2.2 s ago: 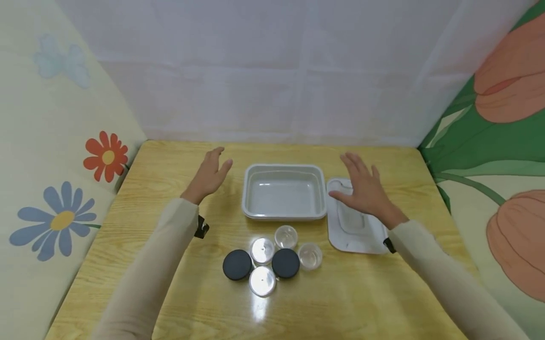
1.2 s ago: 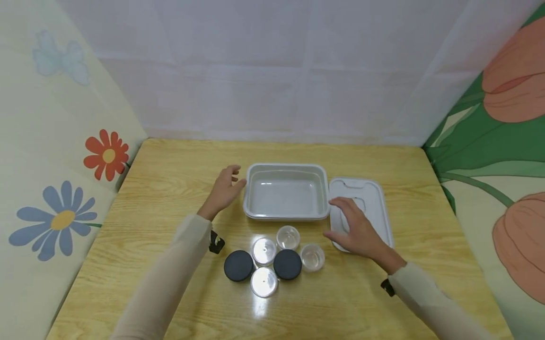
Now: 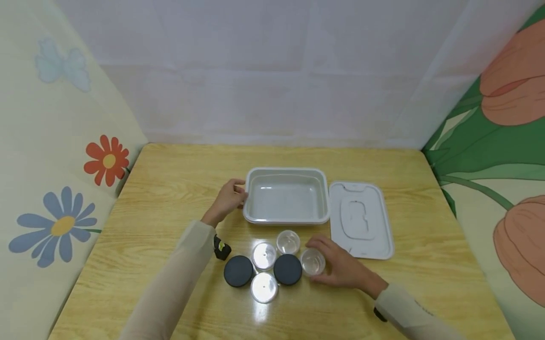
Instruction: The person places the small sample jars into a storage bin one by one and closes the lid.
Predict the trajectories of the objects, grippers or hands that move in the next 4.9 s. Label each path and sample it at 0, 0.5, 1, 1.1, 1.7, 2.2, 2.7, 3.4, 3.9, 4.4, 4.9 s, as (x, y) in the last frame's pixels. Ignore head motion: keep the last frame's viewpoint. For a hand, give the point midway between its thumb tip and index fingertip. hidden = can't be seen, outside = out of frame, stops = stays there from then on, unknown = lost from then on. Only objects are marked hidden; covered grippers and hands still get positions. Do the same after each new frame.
small clear plastic jar: (313, 262) (313, 262) (314, 262) (314, 262) (321, 252) (324, 240) (316, 222) (296, 191) (278, 187) (268, 188) (265, 189)
right hand: (299, 263) (298, 264) (298, 264) (299, 264) (307, 252) (310, 240) (301, 222) (279, 191) (264, 187) (255, 188) (252, 189)

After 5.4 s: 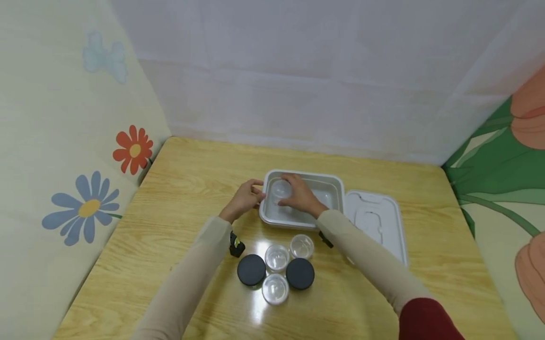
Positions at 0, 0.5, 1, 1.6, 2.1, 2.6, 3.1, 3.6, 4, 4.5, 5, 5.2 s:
small jar with black lid: (300, 274) (300, 274) (300, 274) (300, 274) (300, 274) (300, 274) (299, 274) (299, 276) (302, 268) (306, 237) (304, 203) (299, 199)
right hand: (271, 190) (283, 189) (292, 198) (297, 228) (294, 257) (292, 271) (290, 275) (289, 277) (291, 268) (295, 237) (293, 202) (290, 197)

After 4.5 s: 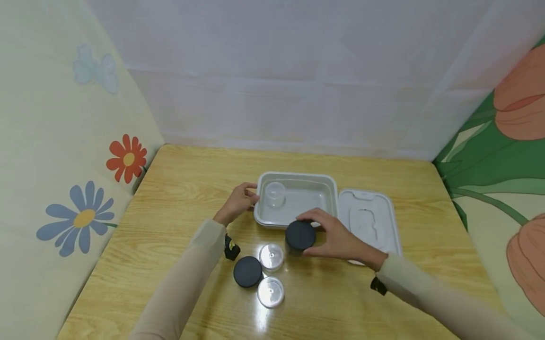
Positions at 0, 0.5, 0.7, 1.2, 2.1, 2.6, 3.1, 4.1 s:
small jar with black lid: (300, 236) (297, 203) (293, 199) (285, 204) (276, 208) stops
right hand: (289, 237) (286, 202) (283, 198) (275, 203) (266, 207) (265, 207) (267, 205) (273, 213)

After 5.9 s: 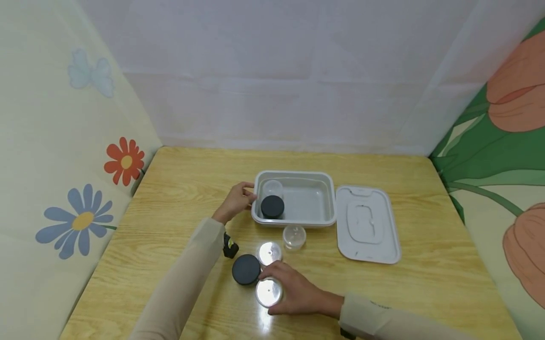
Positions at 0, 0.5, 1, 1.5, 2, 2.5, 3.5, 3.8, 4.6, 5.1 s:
small clear plastic jar: (269, 292) (268, 296) (268, 298) (272, 295) (279, 279) (287, 257) (300, 204) (301, 198) (300, 192) (296, 191)
right hand: (255, 296) (256, 299) (255, 300) (259, 297) (265, 281) (274, 259) (286, 204) (288, 198) (287, 190) (284, 189)

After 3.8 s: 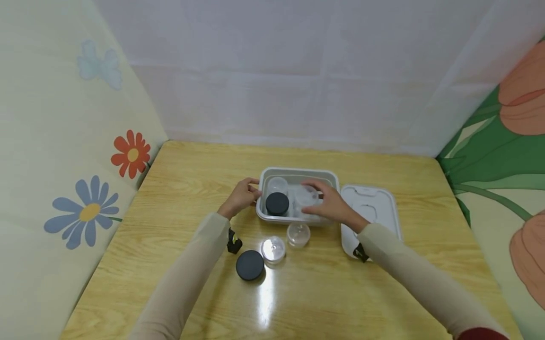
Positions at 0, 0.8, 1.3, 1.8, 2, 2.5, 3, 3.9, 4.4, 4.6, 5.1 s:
right hand: (293, 196) (292, 187) (288, 187) (288, 188) (288, 188) (295, 190) (297, 191) (294, 213) (295, 226) (296, 230) (299, 236)

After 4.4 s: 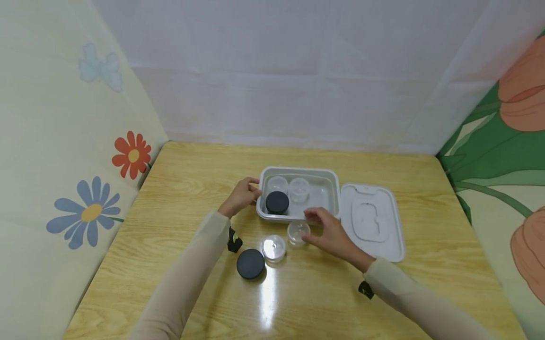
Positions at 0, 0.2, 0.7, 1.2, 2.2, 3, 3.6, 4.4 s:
small clear plastic jar: (298, 233) (298, 233) (298, 233) (298, 233) (292, 237) (291, 243) (293, 239) (303, 211)
right hand: (294, 225) (296, 229) (298, 235) (297, 236) (282, 240) (280, 243) (281, 238) (291, 210)

